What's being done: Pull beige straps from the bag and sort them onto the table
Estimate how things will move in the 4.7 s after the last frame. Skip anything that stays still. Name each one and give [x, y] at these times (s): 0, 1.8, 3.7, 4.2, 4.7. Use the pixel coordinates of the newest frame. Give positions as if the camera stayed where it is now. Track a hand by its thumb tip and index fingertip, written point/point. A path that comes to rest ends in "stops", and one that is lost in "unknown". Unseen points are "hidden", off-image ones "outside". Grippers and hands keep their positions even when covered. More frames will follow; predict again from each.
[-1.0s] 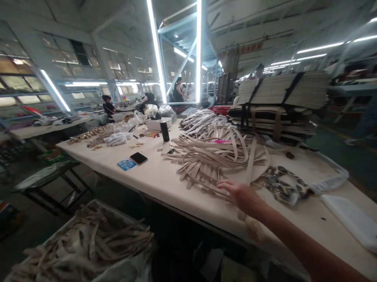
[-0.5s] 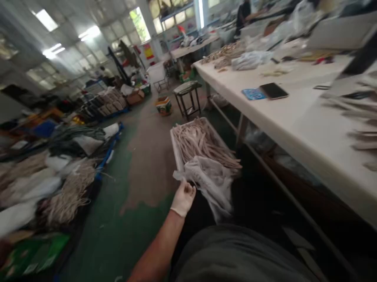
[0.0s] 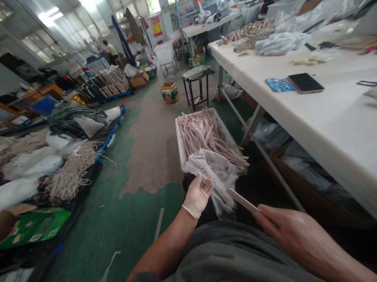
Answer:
beige strap: hidden [194, 180] hidden [228, 218] [261, 243]
left hand: [201, 172]/[202, 177] [196, 181]/[201, 184] [176, 170]/[183, 171] [199, 199]/[204, 206] unknown

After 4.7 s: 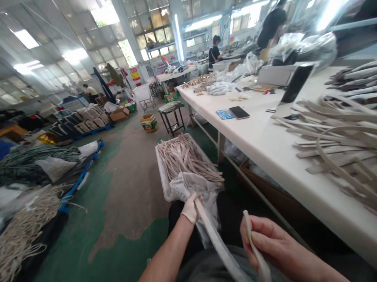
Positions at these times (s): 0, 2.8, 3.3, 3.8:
beige strap: [225, 255] hidden hidden [196, 183]

